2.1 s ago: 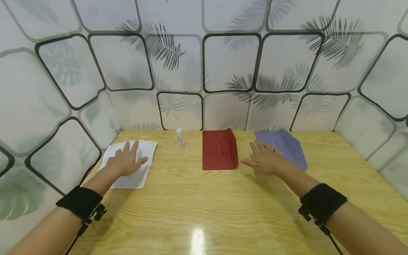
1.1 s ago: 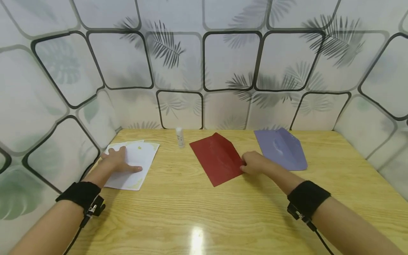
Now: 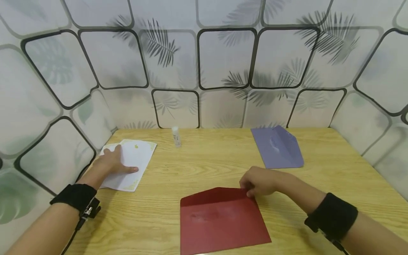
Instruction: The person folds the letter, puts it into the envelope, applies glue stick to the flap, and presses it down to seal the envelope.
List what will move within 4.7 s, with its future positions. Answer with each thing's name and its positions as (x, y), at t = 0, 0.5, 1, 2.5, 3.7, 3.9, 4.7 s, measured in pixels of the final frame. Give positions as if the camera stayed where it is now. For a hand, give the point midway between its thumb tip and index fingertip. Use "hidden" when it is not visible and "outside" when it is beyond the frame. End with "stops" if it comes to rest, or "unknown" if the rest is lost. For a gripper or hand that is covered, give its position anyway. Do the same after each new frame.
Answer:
white letter paper with gold corners: (127, 165) (129, 166) (128, 165) (130, 157) (133, 162) (133, 162) (137, 164)
left hand: (128, 157) (121, 148) (114, 153) (113, 148) (116, 153) (115, 154) (124, 155)

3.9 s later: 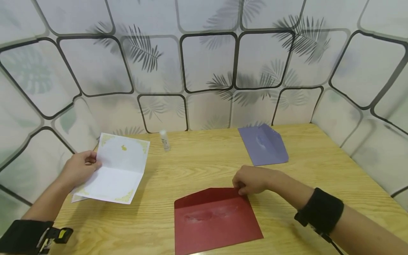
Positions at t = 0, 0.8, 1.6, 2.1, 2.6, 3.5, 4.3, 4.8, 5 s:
white letter paper with gold corners: (120, 169) (125, 170) (156, 178) (178, 195) (191, 205) (208, 204) (214, 213) (207, 203) (203, 199)
left hand: (101, 161) (110, 162) (141, 164) (164, 173) (179, 172) (183, 172) (199, 187) (190, 180) (186, 178)
right hand: (241, 193) (240, 188) (217, 173) (207, 176) (199, 186) (204, 180) (210, 191) (219, 180) (224, 175)

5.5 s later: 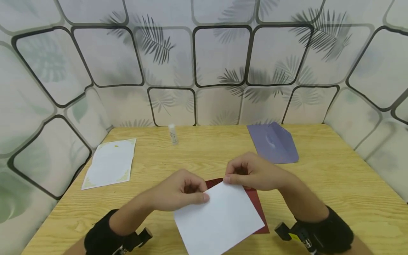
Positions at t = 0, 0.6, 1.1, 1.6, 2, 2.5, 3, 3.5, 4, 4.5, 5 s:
red envelope: (257, 207) (257, 207) (257, 207) (257, 207) (257, 207) (223, 207) (221, 195) (218, 186) (220, 181) (227, 182) (226, 195)
white letter paper with gold corners: (219, 217) (218, 196) (215, 161) (221, 168) (227, 160) (227, 162) (228, 161) (230, 158) (230, 156) (234, 147) (235, 145)
left hand: (206, 200) (206, 184) (204, 167) (211, 177) (194, 186) (190, 191) (193, 168) (190, 160) (194, 164) (194, 169) (196, 173)
right hand: (228, 183) (232, 166) (230, 160) (231, 158) (237, 152) (235, 155) (236, 153) (238, 149) (239, 147) (244, 141) (245, 138)

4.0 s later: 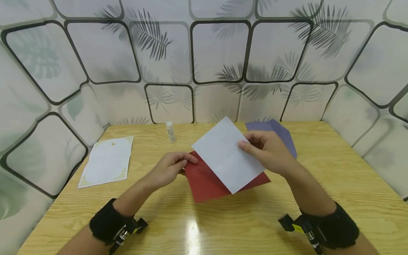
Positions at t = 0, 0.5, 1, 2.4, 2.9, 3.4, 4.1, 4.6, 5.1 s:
red envelope: (218, 181) (226, 181) (225, 195) (228, 191) (227, 187) (226, 185) (226, 182) stops
white letter paper with gold corners: (229, 154) (233, 145) (233, 143) (227, 156) (226, 161) (225, 161) (228, 160) (227, 161) (224, 161)
left hand: (192, 162) (192, 167) (194, 172) (198, 181) (198, 179) (198, 178) (197, 176) (199, 175) (201, 172)
right hand: (238, 145) (243, 139) (243, 136) (237, 148) (237, 153) (236, 154) (240, 155) (237, 159) (233, 159)

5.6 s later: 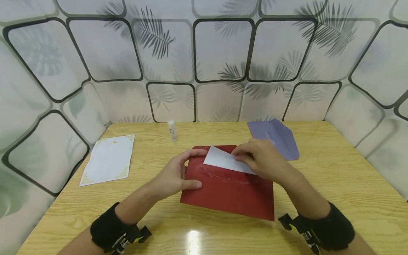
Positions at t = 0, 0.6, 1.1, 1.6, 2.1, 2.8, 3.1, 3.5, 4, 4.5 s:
red envelope: (229, 182) (226, 184) (222, 187) (222, 185) (219, 185) (219, 181) (219, 179) stops
white letter paper with gold corners: (227, 161) (224, 164) (221, 169) (219, 166) (214, 167) (214, 162) (214, 161) (220, 162) stops
left hand: (205, 169) (205, 168) (206, 166) (205, 163) (205, 164) (201, 158) (198, 155) (198, 156) (198, 157) (194, 158)
right hand: (234, 159) (229, 166) (225, 172) (224, 168) (220, 173) (222, 168) (226, 167) (233, 149) (236, 151) (238, 157)

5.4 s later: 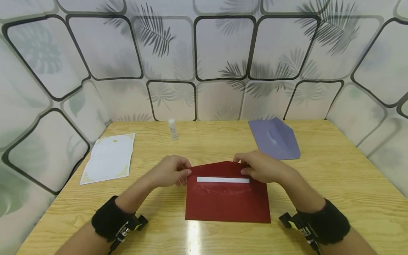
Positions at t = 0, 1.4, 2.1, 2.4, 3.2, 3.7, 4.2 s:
red envelope: (226, 193) (219, 199) stops
white letter paper with gold corners: (223, 180) (215, 187) stops
white glue stick: (173, 129) (173, 129) (173, 129) (175, 130) (181, 131) (203, 149) (218, 170)
left hand: (190, 173) (182, 155) (175, 117) (179, 123) (184, 128) (201, 148) (216, 170)
right hand: (238, 169) (247, 173) (244, 170) (242, 169) (238, 165) (234, 156) (230, 158)

